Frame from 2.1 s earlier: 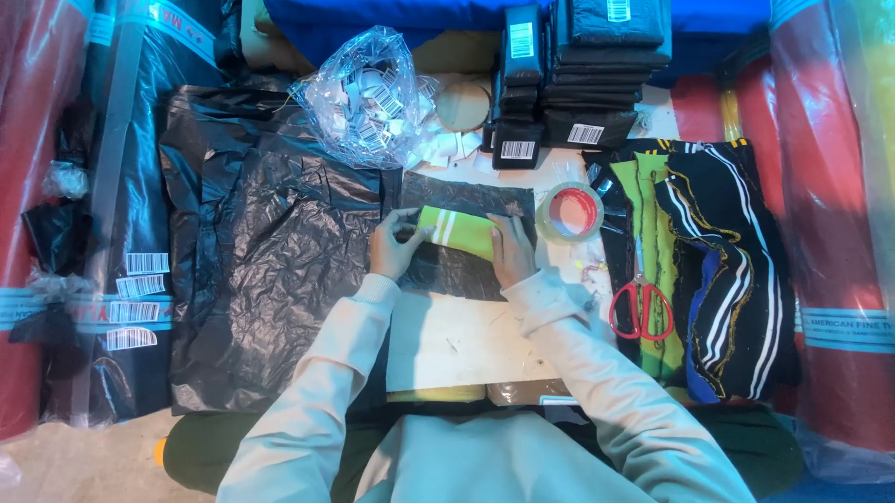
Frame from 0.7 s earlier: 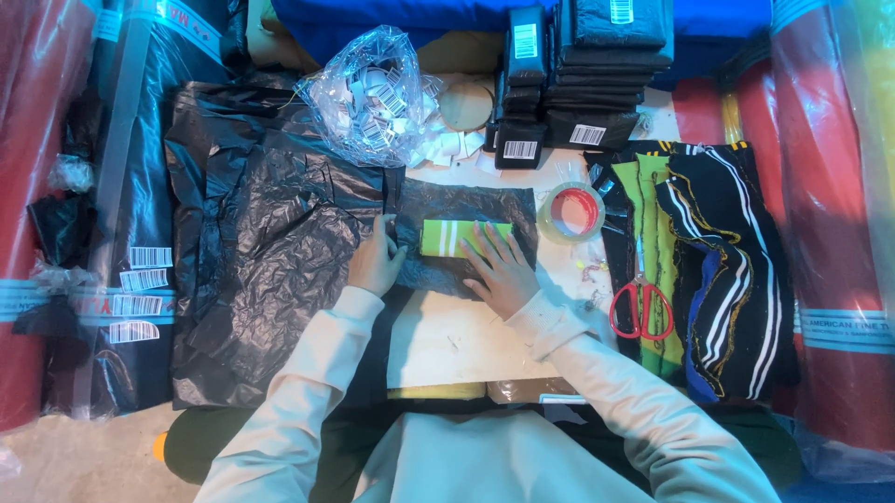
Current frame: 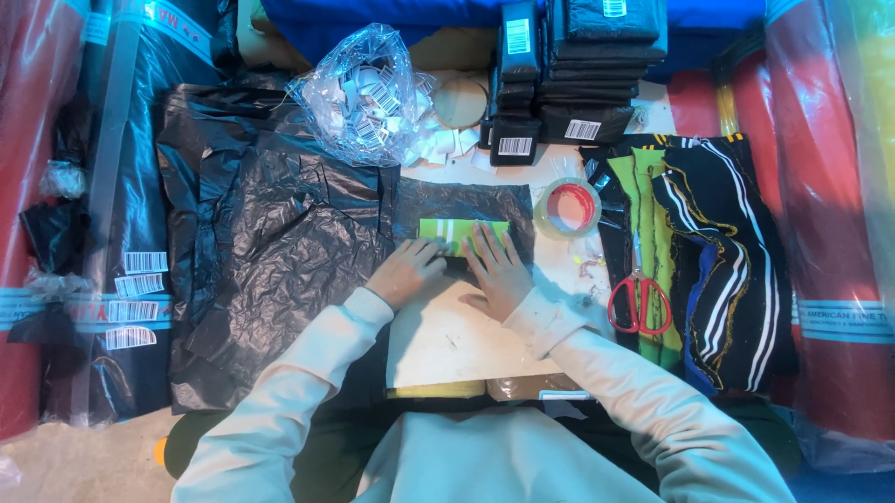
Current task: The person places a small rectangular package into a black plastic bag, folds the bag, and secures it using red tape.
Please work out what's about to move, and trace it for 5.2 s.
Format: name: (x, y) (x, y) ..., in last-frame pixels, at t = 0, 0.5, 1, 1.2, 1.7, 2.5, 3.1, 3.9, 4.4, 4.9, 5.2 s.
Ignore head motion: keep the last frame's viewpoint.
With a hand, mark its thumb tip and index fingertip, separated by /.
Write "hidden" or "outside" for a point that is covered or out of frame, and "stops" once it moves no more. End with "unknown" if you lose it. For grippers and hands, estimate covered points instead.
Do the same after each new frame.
green folded cloth with white stripes: (463, 238) (470, 228) (470, 224) (472, 222) (463, 219) (465, 219) (464, 220) (461, 217) (465, 224) hidden hidden
left hand: (444, 268)/(443, 263) (441, 227)/(438, 222) (435, 220)/(431, 202) (446, 236)/(447, 230) (471, 272)/(467, 241) (465, 264)/(457, 222) (470, 266)/(454, 216) (470, 269)/(457, 219) (477, 270)/(461, 219) (472, 272)/(455, 216) (460, 270)/(453, 213)
right hand: (459, 301)/(463, 242) (489, 244)/(496, 239) (491, 235)/(497, 230) (493, 235)/(499, 232) (489, 224)/(489, 220) (472, 264)/(474, 237) (476, 239)/(458, 211) (472, 242)/(462, 195) (483, 241)/(499, 215) (463, 249)/(469, 229) (453, 252)/(464, 228)

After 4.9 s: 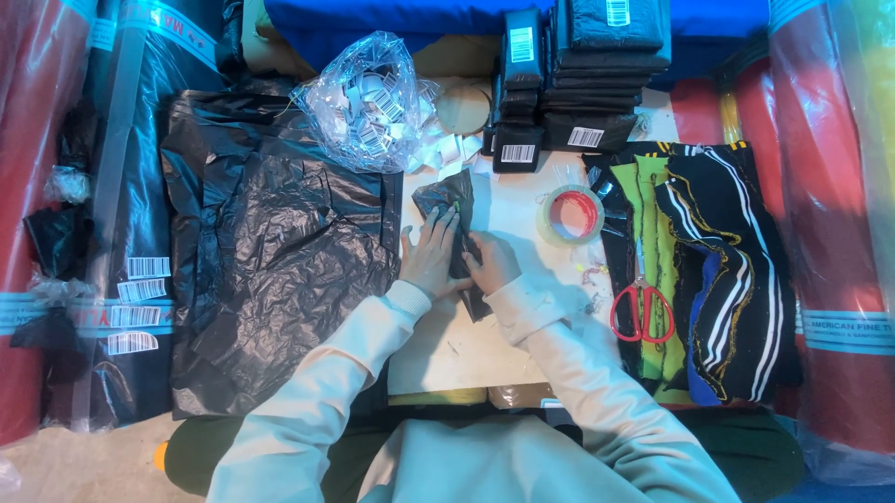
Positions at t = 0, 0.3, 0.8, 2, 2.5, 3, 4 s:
left hand: (473, 279)/(456, 222) (462, 277)/(455, 220) (448, 272)/(434, 215) (451, 265)/(443, 269) (454, 263)/(449, 263) (463, 269)/(466, 258) (461, 240)/(457, 232)
right hand: (464, 255)/(470, 235) (454, 259)/(465, 235) (465, 271)/(459, 246) (480, 249)/(474, 244) (470, 265)/(476, 244) (460, 274)/(473, 231) (455, 264)/(466, 232)

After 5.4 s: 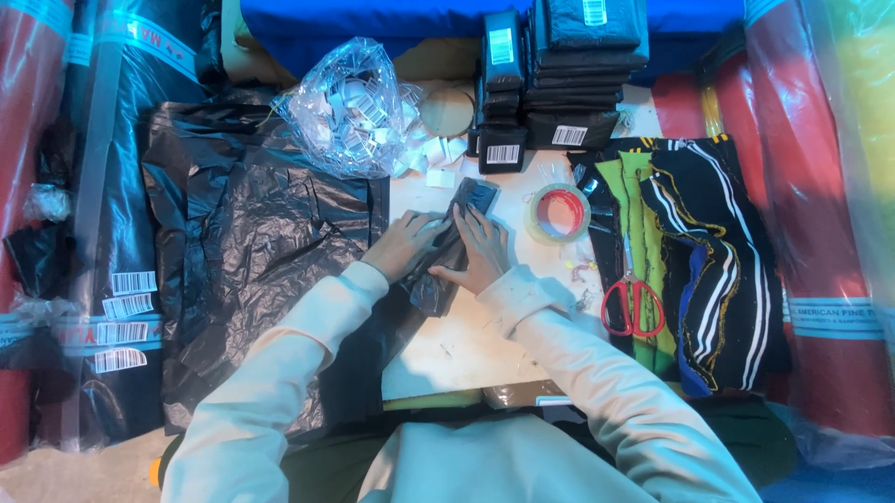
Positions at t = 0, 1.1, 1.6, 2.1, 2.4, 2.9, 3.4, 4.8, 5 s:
left hand: (435, 245)/(446, 230) (450, 272)/(460, 234) (469, 274)/(461, 227) (469, 275)/(465, 221) (468, 277)/(463, 219) (466, 278)/(465, 213) (470, 280)/(467, 212) (475, 293)/(466, 211) (473, 293)/(466, 212)
right hand: (429, 272)/(455, 206) (458, 251)/(477, 213) (467, 252)/(467, 220) (466, 255)/(469, 217) (467, 261)/(462, 230) (473, 274)/(461, 261) (480, 282)/(479, 275) (524, 246)/(533, 221) (476, 268)/(475, 240)

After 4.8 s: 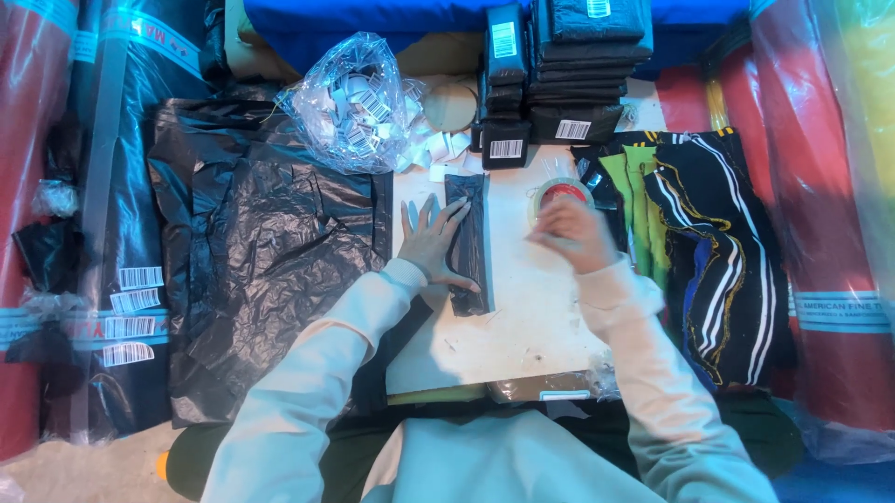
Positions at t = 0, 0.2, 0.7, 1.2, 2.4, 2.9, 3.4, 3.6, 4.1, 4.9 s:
left hand: (478, 287)/(469, 205) (476, 287)/(469, 206) (472, 286)/(469, 207) (462, 268)/(469, 207) (467, 282)/(468, 209) stops
right hand: (527, 240)/(536, 215) (479, 262)/(478, 234) (458, 261)/(468, 212) (476, 274)/(489, 226) (473, 266)/(473, 237) (474, 268)/(457, 236) (475, 270)/(457, 242) (471, 269)/(456, 244) (469, 263)/(470, 250) (474, 241)/(470, 246)

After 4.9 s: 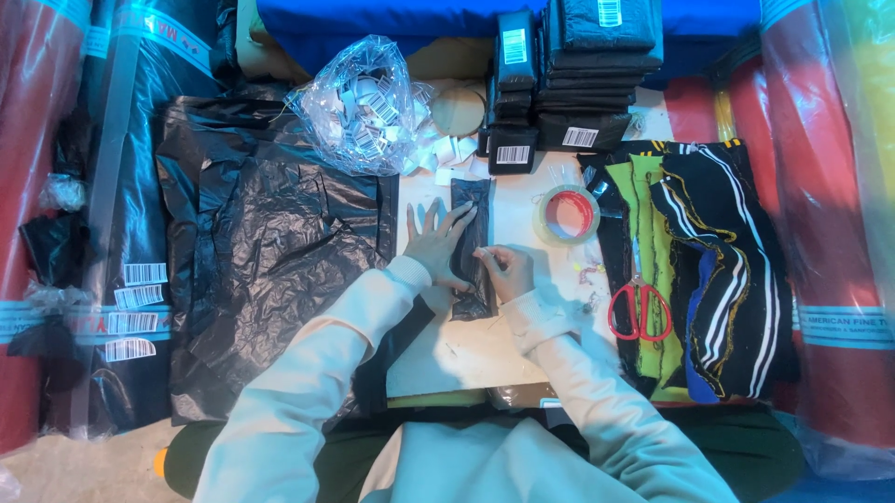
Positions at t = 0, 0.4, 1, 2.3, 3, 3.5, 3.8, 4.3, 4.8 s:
right hand: (479, 247)/(475, 251) (486, 276)/(484, 283) (618, 214)/(616, 225) (479, 226)/(476, 221) (480, 229)/(477, 220) (477, 240)/(477, 197) (484, 217)/(483, 230) (482, 216)/(476, 222) (484, 229)/(474, 235)

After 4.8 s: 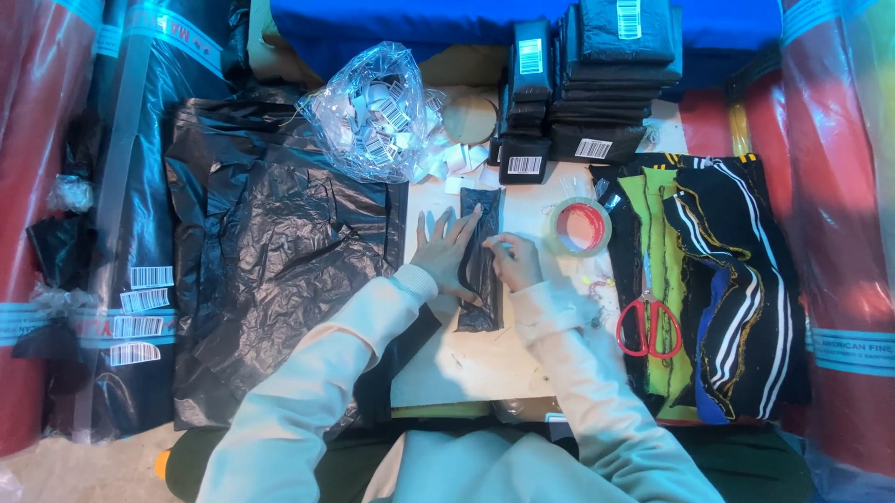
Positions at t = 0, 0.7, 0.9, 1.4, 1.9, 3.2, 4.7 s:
small black plastic bag: (480, 260) (479, 260) (480, 259) (481, 256) (481, 258) (496, 232) (502, 250)
left hand: (479, 302)/(479, 211) (478, 302)/(478, 211) (481, 301)/(480, 211) (483, 289)/(482, 214) (462, 235)/(474, 214) (485, 244)/(470, 177) (518, 248)/(513, 238)
right hand: (494, 239)/(484, 244) (498, 215)/(491, 223) (496, 242)/(488, 250) (484, 302)/(495, 287) (491, 308)/(496, 310) (494, 244)/(529, 192) (512, 259)/(528, 244)

